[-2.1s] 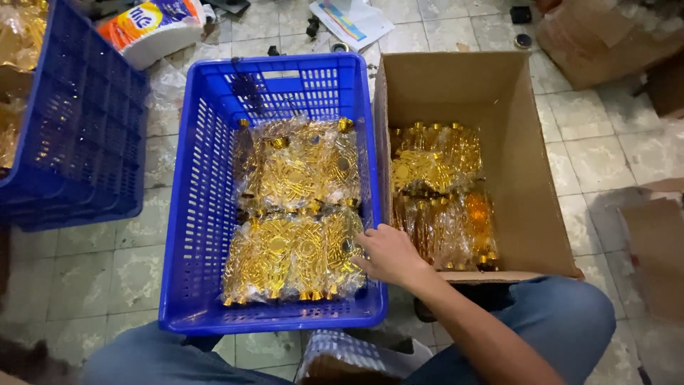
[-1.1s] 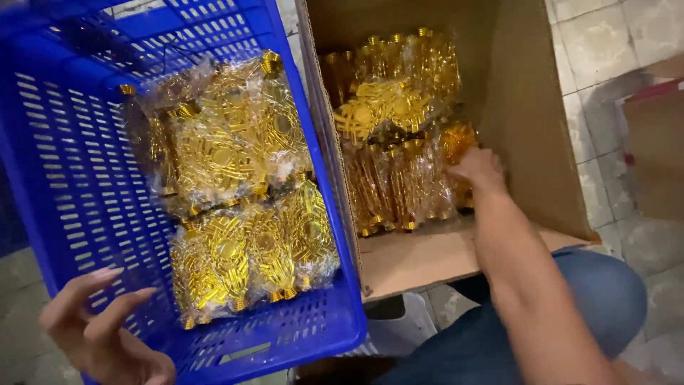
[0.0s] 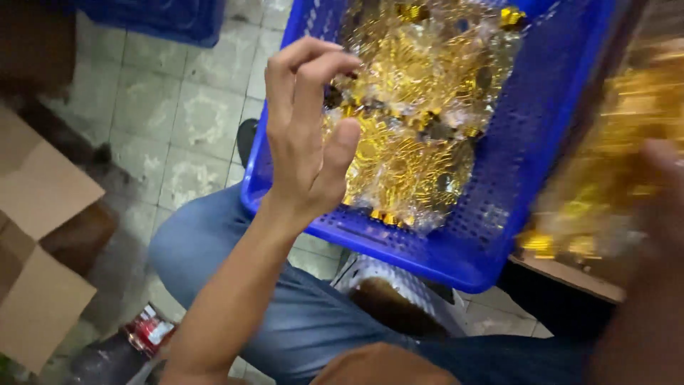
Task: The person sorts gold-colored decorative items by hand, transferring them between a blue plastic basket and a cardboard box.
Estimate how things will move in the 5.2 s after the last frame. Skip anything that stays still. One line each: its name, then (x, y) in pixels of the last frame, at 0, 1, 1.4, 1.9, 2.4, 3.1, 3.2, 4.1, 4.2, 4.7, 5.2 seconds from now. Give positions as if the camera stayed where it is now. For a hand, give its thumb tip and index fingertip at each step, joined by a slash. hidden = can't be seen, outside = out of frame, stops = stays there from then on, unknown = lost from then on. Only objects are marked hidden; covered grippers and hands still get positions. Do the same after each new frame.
gold ornament in clear wrap: hidden hidden (589, 225) (584, 231) (596, 224) (388, 202) (387, 196) (441, 193) (429, 209) (366, 165) (327, 168)
gold ornament in clear wrap: (607, 127) (607, 127) (607, 127) (607, 127) (607, 127) (607, 127) (606, 131) (649, 107) (508, 185) (371, 146) (327, 155)
left hand: (359, 120)/(361, 61) (386, 124)/(378, 102) (368, 119)/(365, 99) (368, 118)/(365, 107) (386, 114)/(379, 102) (404, 204)/(396, 204) (397, 197)/(379, 199) (438, 163)/(431, 152) (444, 175)/(430, 159) (374, 140)/(365, 114) (330, 141)/(315, 121)
right hand: (592, 147)/(605, 133) (677, 153)/(670, 150) (584, 235)/(586, 237) (591, 228)/(582, 236) (612, 215)/(618, 223) (597, 111)/(574, 117) (615, 104)/(611, 93) outside (560, 178)/(544, 163) (590, 167)/(590, 150) (631, 157)/(636, 142)

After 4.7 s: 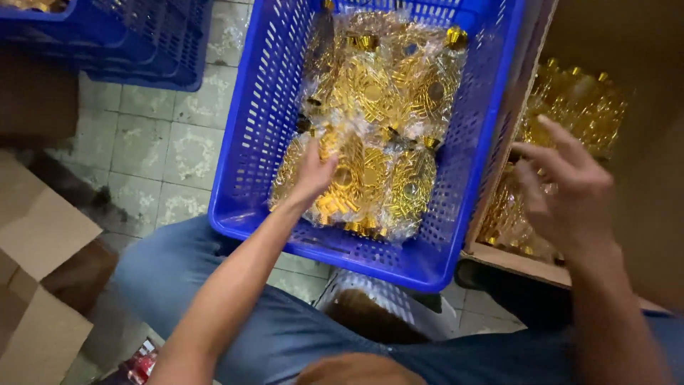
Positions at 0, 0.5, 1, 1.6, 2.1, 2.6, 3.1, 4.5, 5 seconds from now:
gold ornament in clear wrap: (336, 184) (305, 189) (292, 149) stops
gold ornament in clear wrap: (340, 166) (301, 179) (296, 169) (290, 156) stops
gold ornament in clear wrap: (579, 85) (579, 85) (542, 127) (546, 107) (411, 194) (367, 173) (366, 163) (370, 75) (370, 75)
gold ornament in clear wrap: hidden hidden hidden hidden hidden (488, 95) (477, 99) (404, 69) (404, 69)
left hand: (335, 159)/(326, 137) (300, 164)/(285, 147) (352, 154)/(345, 129) (377, 149)/(376, 129) (390, 201)/(398, 187) (355, 168)/(358, 161) (353, 161)/(353, 153) (346, 51)/(321, 32) (327, 147)/(327, 141)
right hand: (522, 164)/(519, 149) (561, 151)/(563, 137) (548, 160)/(548, 156) (559, 131)/(555, 138) (447, 197)/(450, 219) (487, 135)/(492, 131) (463, 137)/(467, 138) (508, 133)/(506, 131) (473, 145)/(484, 142)

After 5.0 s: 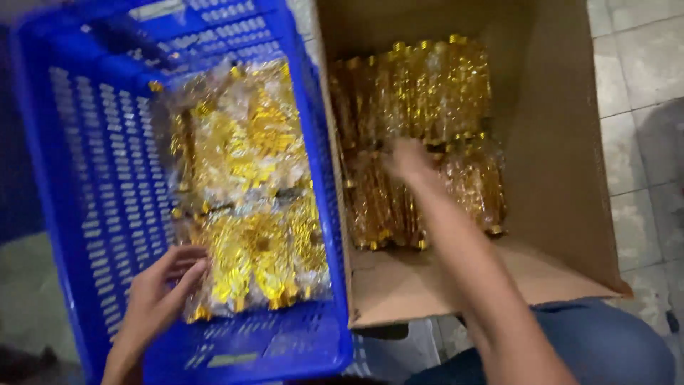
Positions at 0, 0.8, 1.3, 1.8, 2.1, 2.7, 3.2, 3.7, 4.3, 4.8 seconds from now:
gold ornament in clear wrap: hidden (347, 103) (353, 117) (384, 96) (247, 282) (232, 247) (236, 246) (238, 247) (314, 322) (258, 240)
gold ornament in clear wrap: hidden hidden hidden hidden hidden (391, 200) (399, 196) (435, 130) (332, 272) (259, 216)
left hand: (205, 267)/(206, 255) (217, 250)/(217, 236) (224, 251)/(222, 234) (238, 289)/(245, 270) (262, 301)/(272, 298) (240, 266)/(243, 263) (242, 263)/(245, 262) (244, 276)/(214, 253) (278, 338)/(301, 261) (243, 240)/(227, 211)
right hand: (376, 160)/(388, 148) (350, 138)/(343, 121) (362, 149)/(358, 158) (410, 120)/(423, 139) (308, 321)/(309, 331) (403, 234)/(400, 221) (396, 239)/(412, 232) (447, 160)/(458, 154) (332, 263)/(311, 277) (377, 226)/(351, 207)

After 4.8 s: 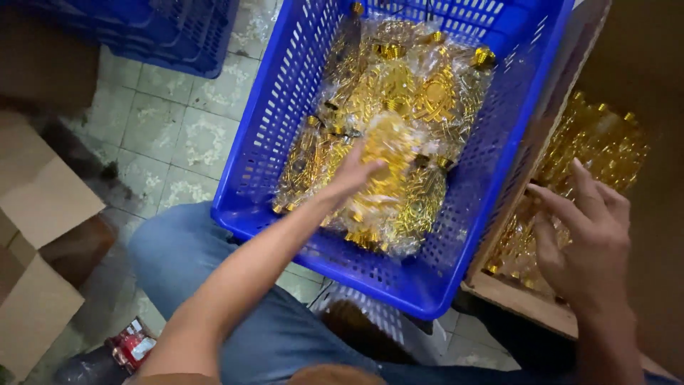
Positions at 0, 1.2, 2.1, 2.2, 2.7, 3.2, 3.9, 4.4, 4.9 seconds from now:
gold ornament in clear wrap: (383, 176) (361, 86) (361, 86) (361, 86) (361, 86) (361, 86) (361, 86) (361, 86) hidden
gold ornament in clear wrap: (387, 158) (393, 86) (393, 86) (393, 86) (393, 86) (393, 86) (393, 86) (393, 86) hidden
gold ornament in clear wrap: hidden (485, 220) (550, 181) (589, 181) (422, 239) (395, 186) (397, 185) (416, 237) (347, 161)
gold ornament in clear wrap: hidden hidden hidden hidden hidden (476, 218) (509, 223) (473, 245) (353, 142)
left hand: (382, 167)/(373, 137) (364, 168)/(370, 147) (396, 185)/(402, 171) (407, 198)/(416, 188) (401, 253)/(386, 257) (374, 201)/(363, 192) (375, 203)/(353, 202) (422, 239)/(406, 193) (344, 141)/(329, 118)
right hand: (545, 219)/(537, 190) (498, 226)/(496, 227) (573, 188)/(571, 194) (616, 186)/(620, 198) (521, 206)/(503, 210) (491, 211)/(492, 216) (523, 191)/(528, 208) (513, 230)/(507, 224) (471, 223)/(470, 205)

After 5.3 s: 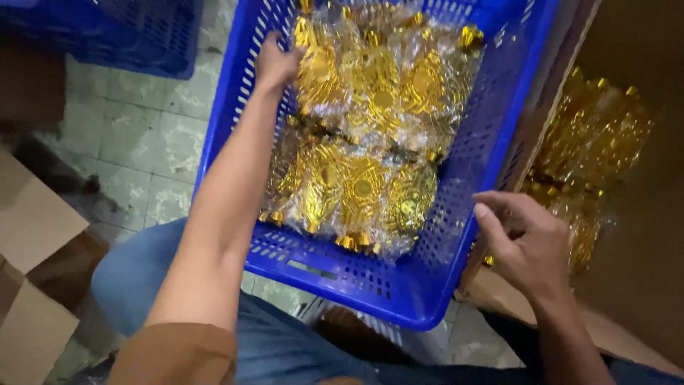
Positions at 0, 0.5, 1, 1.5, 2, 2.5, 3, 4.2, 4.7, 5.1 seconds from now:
gold ornament in clear wrap: (313, 70) (328, 53) stops
gold ornament in clear wrap: (321, 66) (385, 77) (385, 77) (385, 77) (385, 77) (385, 77) hidden hidden hidden hidden
gold ornament in clear wrap: hidden hidden (483, 213) (484, 214) (586, 171) (411, 244) (354, 179) (421, 244) (437, 227) (429, 222)
gold ornament in clear wrap: hidden hidden hidden hidden hidden hidden (496, 220) (440, 208) (438, 179) (382, 197)
left hand: (305, 52)/(278, 32) (357, 172)/(365, 140) (359, 178)/(365, 153) (365, 170)/(368, 152) (385, 193)/(391, 179) (404, 271)/(400, 275) (373, 204)/(368, 194) (416, 229)/(404, 208) (403, 245)/(407, 260) (407, 223)/(403, 221)
right hand: (484, 213)/(483, 198) (561, 182)/(555, 179) (497, 194)/(497, 199) (481, 196)/(499, 212) (607, 165)/(609, 189) (513, 259)/(504, 268) (487, 213)/(497, 221) (460, 240)/(468, 264) (457, 248)/(436, 238) (434, 263)/(425, 250)

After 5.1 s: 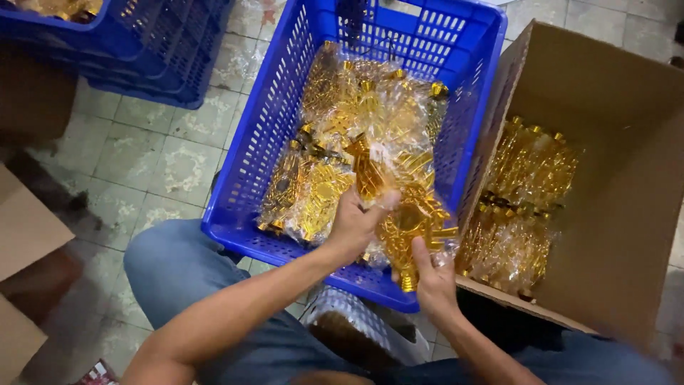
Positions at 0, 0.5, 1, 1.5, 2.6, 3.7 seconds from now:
gold ornament in clear wrap: (410, 222) (399, 224) (356, 205) stops
gold ornament in clear wrap: (374, 182) (367, 184) (361, 175) (396, 115) (420, 111) hidden
gold ornament in clear wrap: hidden hidden hidden hidden (473, 233) (461, 164)
left hand: (395, 203)/(392, 202) (385, 206)/(389, 201) (360, 186)/(349, 155) (403, 128)/(394, 109) (369, 187)/(369, 183) (378, 191)/(386, 179)
right hand: (417, 242)/(409, 234) (424, 241)/(408, 229) (391, 272)/(391, 258) (384, 278)/(389, 261) (487, 211)/(487, 210) (485, 168)/(480, 175)

